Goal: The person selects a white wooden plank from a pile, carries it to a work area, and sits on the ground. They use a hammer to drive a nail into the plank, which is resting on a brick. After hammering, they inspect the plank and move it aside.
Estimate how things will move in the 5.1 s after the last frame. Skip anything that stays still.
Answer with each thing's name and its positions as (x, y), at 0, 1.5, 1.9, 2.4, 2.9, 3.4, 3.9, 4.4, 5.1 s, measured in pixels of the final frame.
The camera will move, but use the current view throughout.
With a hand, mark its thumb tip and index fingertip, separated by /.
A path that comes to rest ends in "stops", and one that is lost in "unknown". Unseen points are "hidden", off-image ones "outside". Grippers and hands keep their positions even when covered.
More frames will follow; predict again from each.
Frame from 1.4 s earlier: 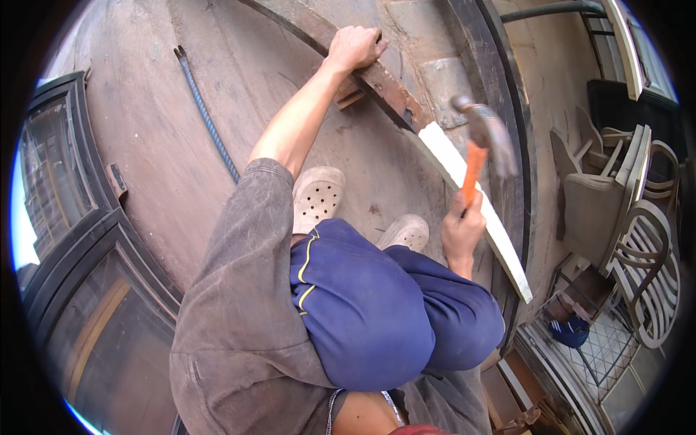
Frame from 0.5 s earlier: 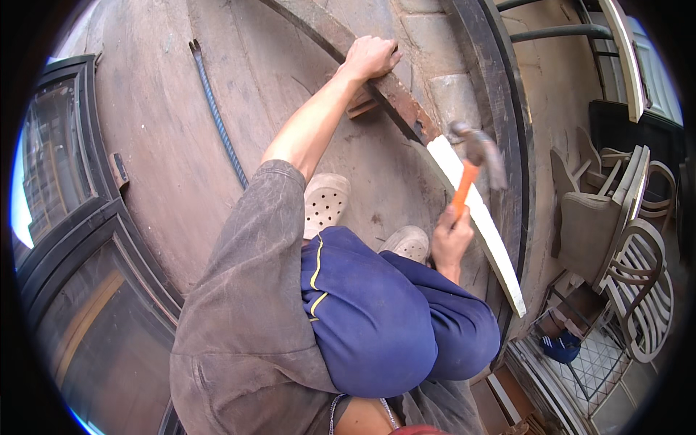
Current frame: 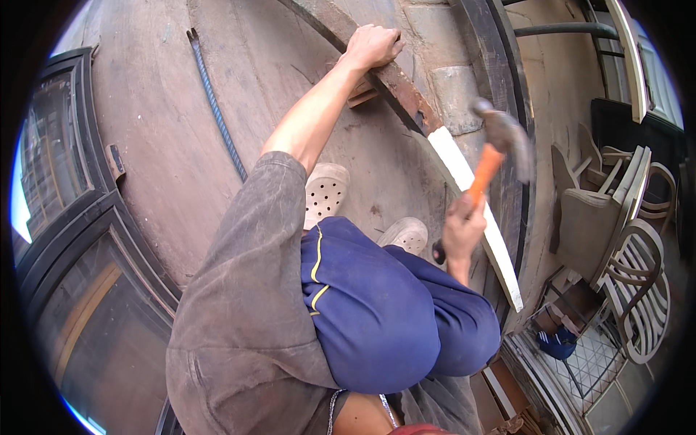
orange-handled claw hammer: (483, 176) (500, 180) (429, 172) (432, 169) (433, 225) (437, 207) (447, 197) stops
long wooden plank with a white end: (400, 94) (408, 92) (402, 92) (405, 89) (401, 90) (372, 79) (383, 83) (376, 94) (359, 136)
left hand: (402, 47)/(391, 43) (410, 44)/(400, 40) (408, 46)/(399, 41) (411, 44)/(402, 38) (403, 45)/(394, 41) (325, 6)/(312, 2) outside outside/(294, 8) (361, 128)/(356, 137)
right hand: (466, 196)/(464, 195) (487, 198)/(480, 200) (425, 189)/(432, 194) (430, 188)/(436, 196) (434, 242)/(433, 243) (423, 214)/(437, 207) (437, 177)/(459, 164) (443, 203)/(466, 189) (446, 305)/(464, 287)

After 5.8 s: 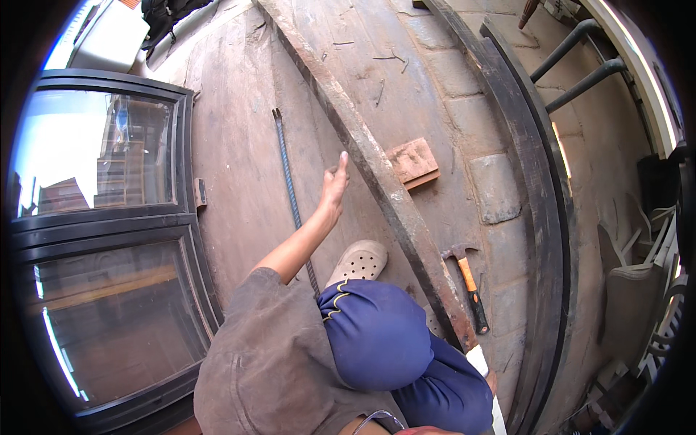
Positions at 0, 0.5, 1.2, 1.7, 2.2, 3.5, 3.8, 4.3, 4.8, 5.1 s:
long wooden plank with a white end: (383, 179) (377, 174) (354, 182) (359, 165) (390, 168) (439, 253) (441, 231) (438, 203) (423, 269) (431, 280)
left hand: (344, 157)/(338, 171) (352, 115)/(346, 131) (316, 135)/(334, 132) (323, 124)/(341, 127) (355, 124)/(369, 136) (423, 232)/(415, 251) (356, 95)/(351, 111) (395, 111)/(384, 116) (402, 173)/(403, 131) (378, 196)/(401, 167)
right hand: (471, 376)/(490, 365) (471, 376)/(488, 371) (397, 270)/(418, 253) (406, 254)/(420, 251) (445, 268)/(457, 258) (477, 337)/(502, 323) (431, 267)/(465, 248) (454, 295)/(478, 277) (462, 396)/(482, 384) (459, 395)/(478, 382)

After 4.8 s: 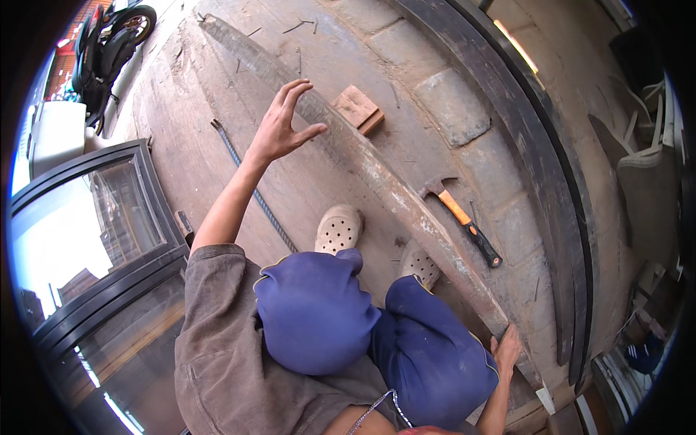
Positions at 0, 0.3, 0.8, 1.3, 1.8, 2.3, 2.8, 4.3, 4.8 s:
long wooden plank with a white end: (413, 215) (415, 226) (463, 266) (468, 277) (504, 288) (460, 247) (436, 223) (481, 298) (451, 289)
left hand: (326, 129)/(310, 88) (327, 159)/(337, 122) (324, 148)/(333, 114) (328, 142)/(340, 101) (392, 179)/(401, 106) (410, 202)/(428, 165) (402, 212)/(419, 183) (364, 214)/(381, 190) (330, 212)/(341, 172)
right hand: (493, 341)/(511, 323) (491, 339)/(508, 321) (462, 294)/(485, 274) (474, 315)/(497, 296) (515, 355)/(537, 335) (505, 340)/(526, 324) (472, 318)/(502, 299) (486, 335)/(510, 314) (461, 324)/(480, 304)

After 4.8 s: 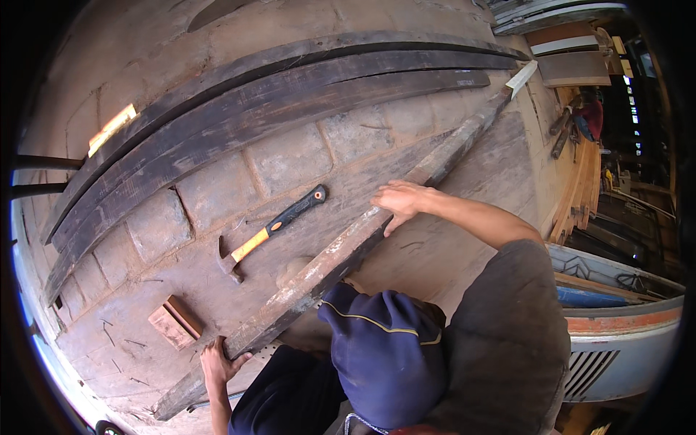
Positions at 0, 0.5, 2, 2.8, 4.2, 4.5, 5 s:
orange-handled claw hammer: (263, 234) (263, 234) (263, 234) (263, 234) (140, 311) (138, 358) (118, 368)
long wooden plank with a white end: (346, 248) (361, 215) (328, 218) (308, 244) (244, 252) (291, 245) (243, 250)
left hand: (253, 357)/(222, 338) (285, 291)/(253, 282) (295, 245)/(288, 240) (279, 272)/(272, 263) (287, 255)/(270, 240) (289, 252)/(273, 236) (286, 250)/(273, 241)
right hand: (391, 236)/(377, 203) (422, 179)/(420, 148) (421, 178)/(418, 157) (406, 200)/(398, 177) (157, 313)/(160, 299) (146, 355)/(152, 343) (122, 362)/(131, 351)

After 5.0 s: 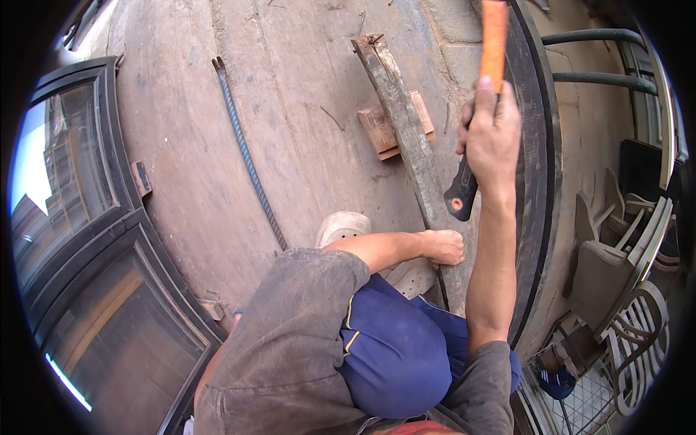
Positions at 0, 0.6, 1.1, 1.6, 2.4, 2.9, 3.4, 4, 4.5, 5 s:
orange-handled claw hammer: (490, 74) (510, 43) (515, 69) (472, 68) (404, 95) (421, 87) (418, 85) (426, 65) (431, 134) (403, 120)
left hand: (442, 264)/(453, 256) (448, 263)/(460, 256) (456, 268)/(463, 259) (455, 262)/(462, 254) (456, 267)/(477, 262) (444, 272)/(480, 262) (440, 270)/(474, 262) (440, 269)/(464, 263) (451, 259)/(453, 255) (446, 265)/(451, 260)
right hand: (482, 80)/(472, 96) (485, 56)/(479, 67) (497, 78)/(476, 92) (467, 77)/(449, 97) (417, 120)/(429, 110) (425, 109)/(438, 115) (422, 105)/(437, 110) (418, 99)/(436, 94) (449, 152)/(458, 134) (430, 129)/(434, 110)

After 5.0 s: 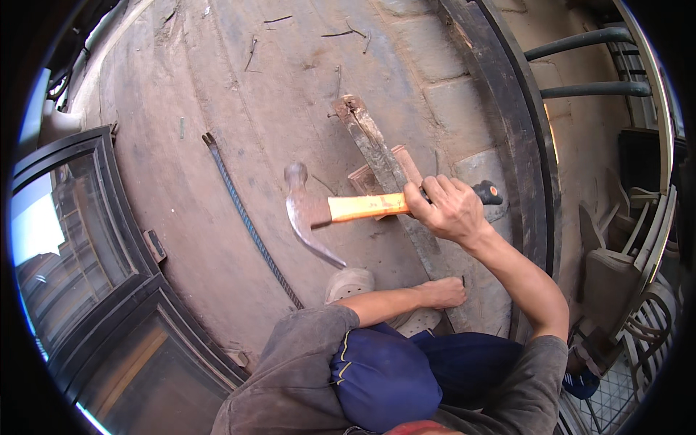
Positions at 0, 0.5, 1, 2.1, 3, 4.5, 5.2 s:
orange-handled claw hammer: (381, 204) (385, 174) (407, 157) (371, 203) (412, 174) (401, 176) (416, 140)
long wooden plank with a white end: (440, 261) (446, 258) (451, 254) (419, 173) (456, 248) (447, 253) (455, 246)
left hand: (451, 301)/(455, 296) (457, 298)/(457, 294) (463, 292)/(462, 288) (469, 293)/(476, 286) (458, 294)/(465, 287) (472, 299)/(475, 291) (467, 285)/(468, 281)
right hand: (413, 195)/(414, 178) (420, 176)/(416, 160) (438, 171)/(434, 152) (394, 223)/(401, 207) (376, 192)/(386, 190) (404, 199)/(419, 181) (434, 170)/(446, 159)

